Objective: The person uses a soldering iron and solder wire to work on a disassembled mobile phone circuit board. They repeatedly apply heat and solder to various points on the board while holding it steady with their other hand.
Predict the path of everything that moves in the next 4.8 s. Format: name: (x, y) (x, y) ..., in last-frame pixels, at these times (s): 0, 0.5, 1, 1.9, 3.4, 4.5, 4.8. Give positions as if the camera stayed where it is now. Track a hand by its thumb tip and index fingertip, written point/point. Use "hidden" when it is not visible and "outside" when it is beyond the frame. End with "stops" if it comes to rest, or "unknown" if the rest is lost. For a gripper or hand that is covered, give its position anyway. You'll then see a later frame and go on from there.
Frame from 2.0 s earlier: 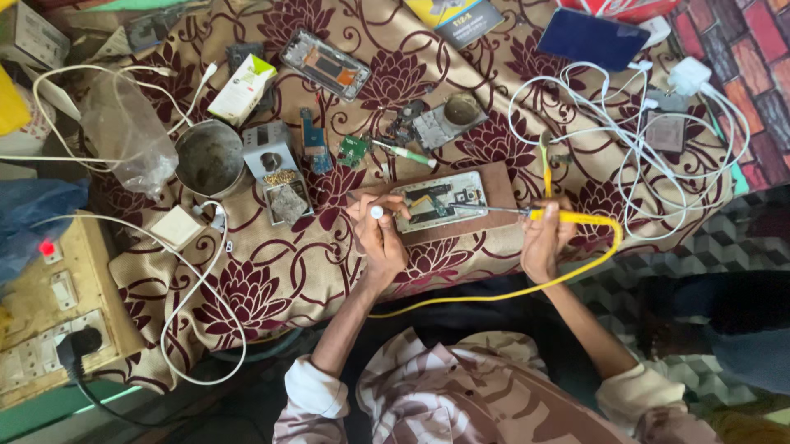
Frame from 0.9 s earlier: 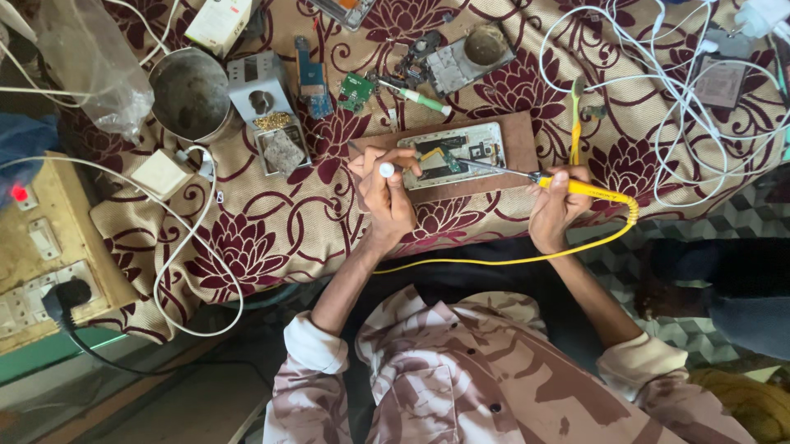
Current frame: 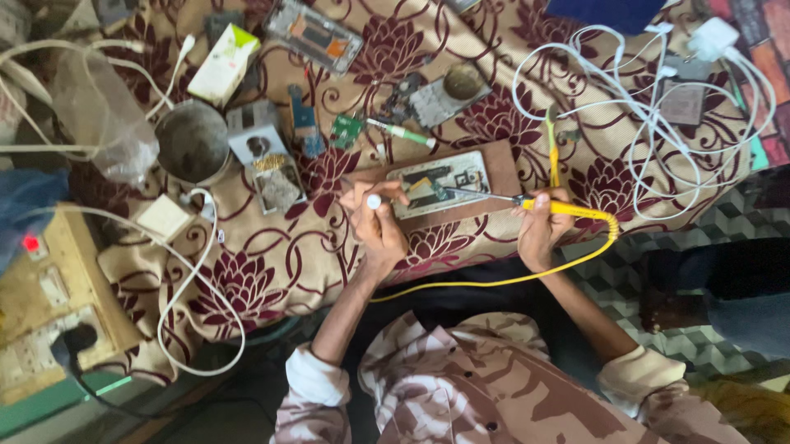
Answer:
yellow soldering iron: (536, 205) (529, 207) (525, 207) (538, 204) (528, 217) (516, 199) (515, 194)
right hand: (543, 197)/(535, 197) (532, 199)/(523, 199) (532, 199)/(527, 200) (544, 194)/(539, 197) (529, 207)/(538, 215) (505, 181)/(520, 203) (500, 183)/(524, 197)

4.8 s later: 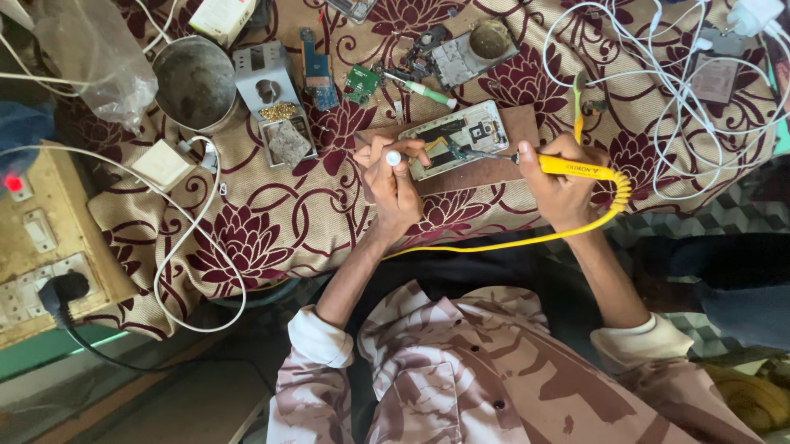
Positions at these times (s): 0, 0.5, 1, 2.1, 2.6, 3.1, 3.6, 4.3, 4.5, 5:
yellow soldering iron: (537, 163) (569, 59) (553, 32) (554, 164) (550, 174) (542, 176) stops
thin white-capped screwdriver: (393, 159) (392, 157) (395, 153) (388, 156) (385, 157) (385, 158) (384, 157) (379, 156) stops
left hand: (402, 156)/(420, 145) (401, 158)/(416, 143) (398, 147)/(417, 139) (396, 155)/(412, 137) (395, 158)/(408, 142) (392, 157)/(409, 137) (396, 158)/(407, 147) (393, 158)/(404, 153) stops
right hand: (522, 150)/(545, 166) (565, 43)/(569, 54) (543, 24)/(550, 44) (577, 148)/(566, 151) (564, 162)/(555, 167) (555, 164)/(547, 171) (559, 164)/(551, 167) (554, 162)/(544, 169) (552, 161)/(544, 166) (555, 161)/(551, 163)

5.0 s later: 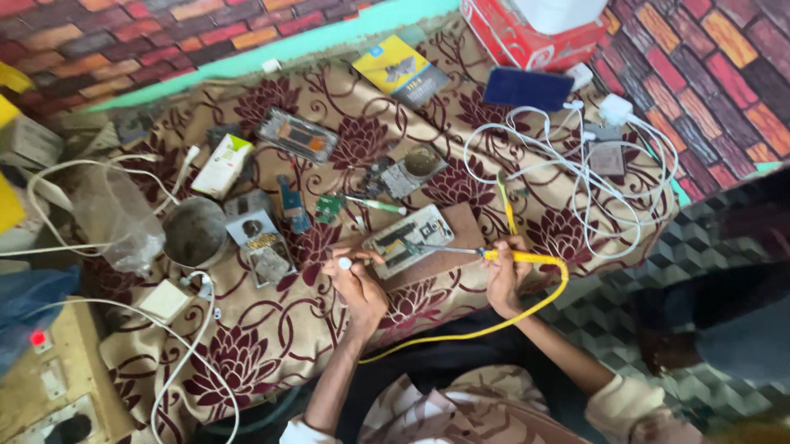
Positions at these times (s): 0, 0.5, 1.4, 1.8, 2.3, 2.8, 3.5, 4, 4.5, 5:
yellow soldering iron: (497, 255) (499, 255) (508, 251) (593, 199) (513, 239) (508, 247) (506, 250) (500, 249) (464, 243) (483, 184)
right hand: (505, 241)/(504, 243) (508, 242)/(505, 241) (516, 241)/(509, 242) (618, 174)/(598, 188) (527, 226)/(527, 225) (516, 233)/(514, 238) (515, 238)/(516, 245) (506, 236)/(508, 245) (449, 229)/(473, 246) (479, 176)/(486, 187)

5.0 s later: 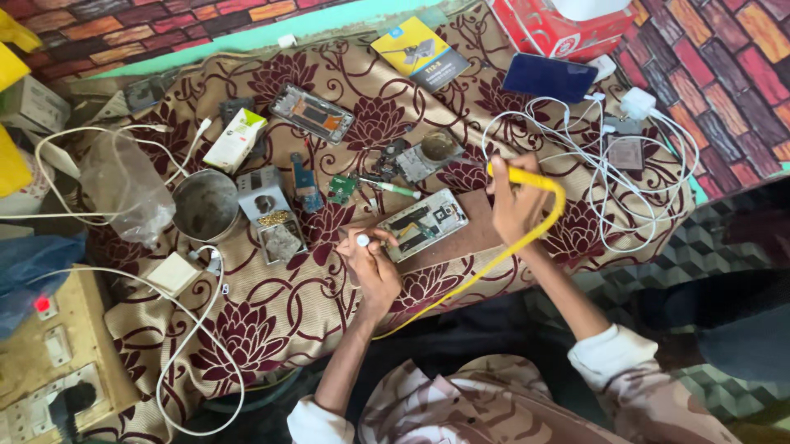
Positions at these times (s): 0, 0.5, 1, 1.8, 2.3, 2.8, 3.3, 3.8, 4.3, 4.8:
yellow soldering iron: (500, 171) (482, 138) (466, 143) (517, 227) (515, 241) (516, 240) (515, 238) stops
right hand: (496, 162)/(502, 174) (481, 125)/(489, 139) (462, 127)/(472, 147) (530, 218)/(528, 213) (522, 233)/(520, 235) (523, 232)/(522, 234) (523, 230)/(521, 232) (520, 226)/(517, 231) stops

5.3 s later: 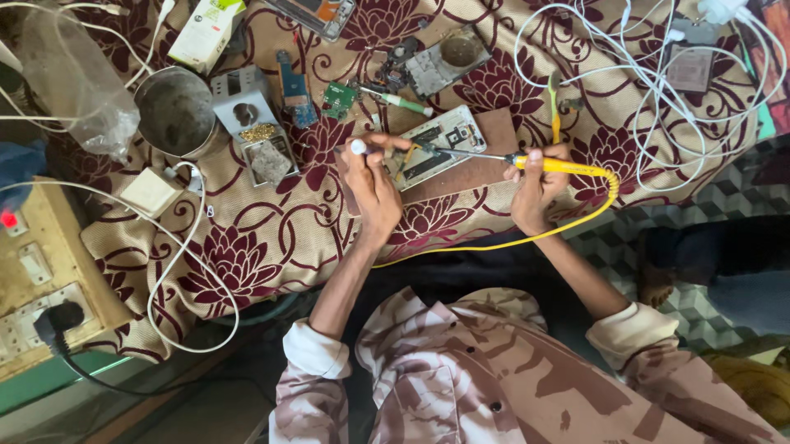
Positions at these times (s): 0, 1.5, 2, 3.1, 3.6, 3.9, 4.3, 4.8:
thin white-capped screwdriver: (363, 148) (386, 137) (388, 138) stops
left hand: (368, 148)/(382, 140) (395, 137)/(406, 141) (398, 138)/(413, 139) (398, 142)/(409, 148) (400, 142)/(411, 150) (395, 143)/(408, 145) (395, 145)/(408, 143) (399, 146)/(411, 151)
right hand: (533, 152)/(533, 158) (535, 151)/(531, 156) (535, 150)/(533, 157) (531, 152)/(535, 161) (522, 146)/(530, 154) (546, 142)/(541, 150) (536, 139)/(534, 150) (538, 137)/(536, 149)

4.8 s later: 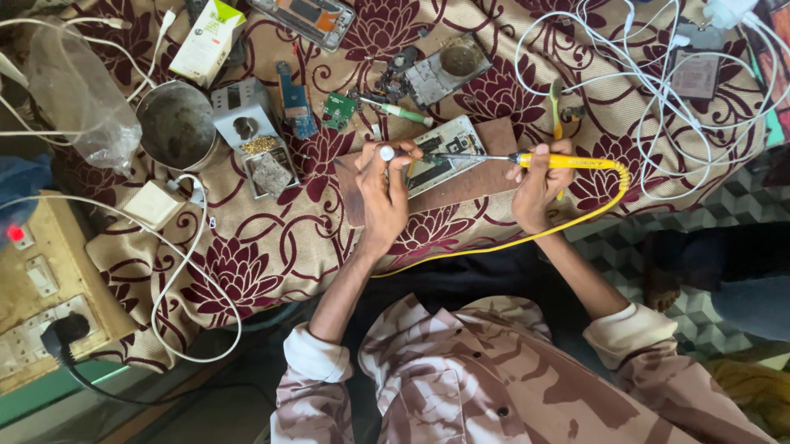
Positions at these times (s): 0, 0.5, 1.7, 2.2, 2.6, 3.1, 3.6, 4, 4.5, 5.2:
yellow soldering iron: (531, 159) (529, 160) (535, 163) (533, 161) (533, 161) (534, 161) (528, 169) (514, 149) (500, 138) (543, 158)
left hand: (399, 157)/(411, 162) (397, 156)/(410, 159) (397, 156)/(411, 158) (396, 153)/(410, 155) (395, 154)/(408, 155) (396, 153)/(413, 155) (403, 157)/(416, 157) (406, 158)/(418, 158) (403, 156)/(416, 155) (385, 144)/(398, 135)
right hand: (540, 146)/(538, 157) (539, 145)/(536, 158) (548, 147)/(546, 157) (544, 147)/(541, 160) (545, 146)/(542, 157) (544, 144)/(542, 159) (533, 153)/(539, 167) (509, 138)/(524, 156) (487, 116)/(501, 144) (562, 146)/(552, 154)

